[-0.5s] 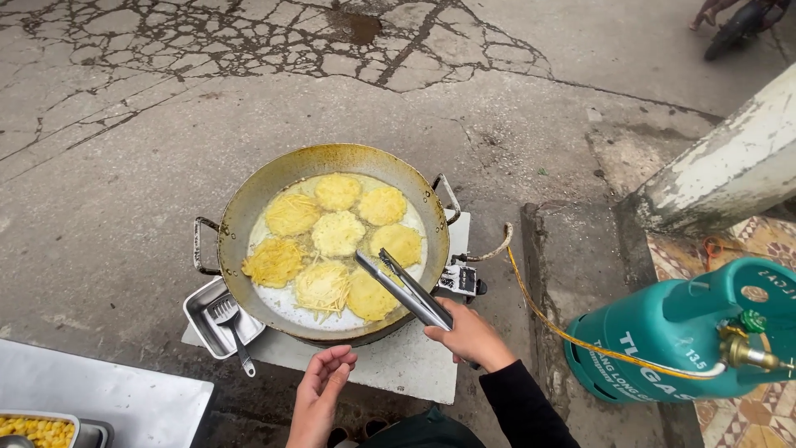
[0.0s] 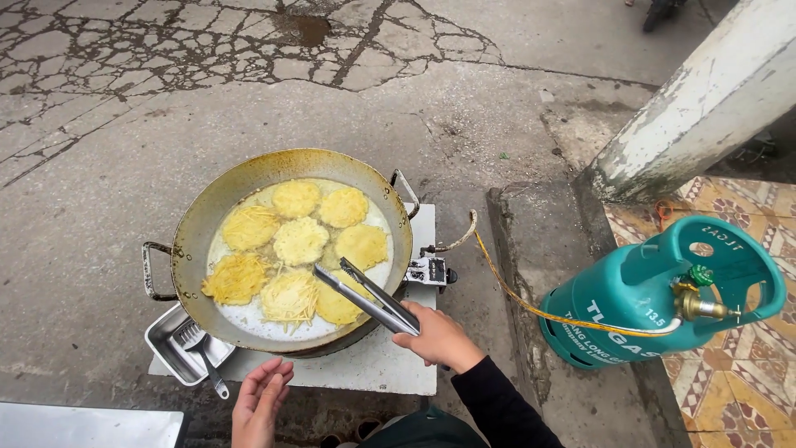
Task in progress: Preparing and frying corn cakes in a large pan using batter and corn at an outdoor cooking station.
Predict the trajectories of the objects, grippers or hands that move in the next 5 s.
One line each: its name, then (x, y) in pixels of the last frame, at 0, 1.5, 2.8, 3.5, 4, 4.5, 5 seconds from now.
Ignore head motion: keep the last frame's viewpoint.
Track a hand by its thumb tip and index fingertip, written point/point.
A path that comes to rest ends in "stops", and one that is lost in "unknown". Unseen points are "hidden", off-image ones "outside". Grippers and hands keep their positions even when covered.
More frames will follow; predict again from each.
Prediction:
metal tongs: (371, 300) (334, 297) (334, 295) (376, 298) (350, 254) (333, 251) (280, 247)
left hand: (278, 376)/(280, 362) (281, 392)/(288, 369) (286, 401)/(287, 382) (296, 391)/(302, 377) (302, 396)/(307, 381) (302, 400)/(306, 385) (292, 405)/(300, 392)
right hand: (394, 337)/(403, 301) (359, 328)/(368, 294) (363, 320)/(367, 292) (411, 304)/(392, 283) (375, 273)/(367, 247) (355, 265)/(353, 244) (311, 253)/(294, 237)

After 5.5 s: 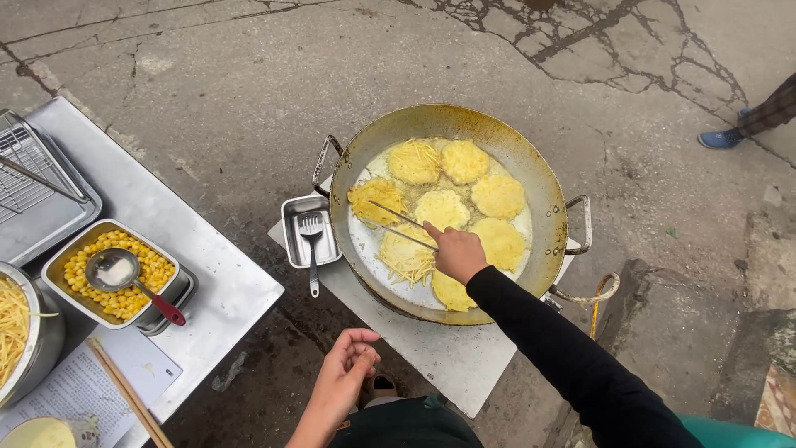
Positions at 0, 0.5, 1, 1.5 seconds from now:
metal tongs: (410, 228) (410, 226) (437, 239) (431, 199)
right hand: (442, 250)/(427, 222) (452, 246)/(427, 222) (442, 251)/(450, 241) (448, 228)/(447, 206)

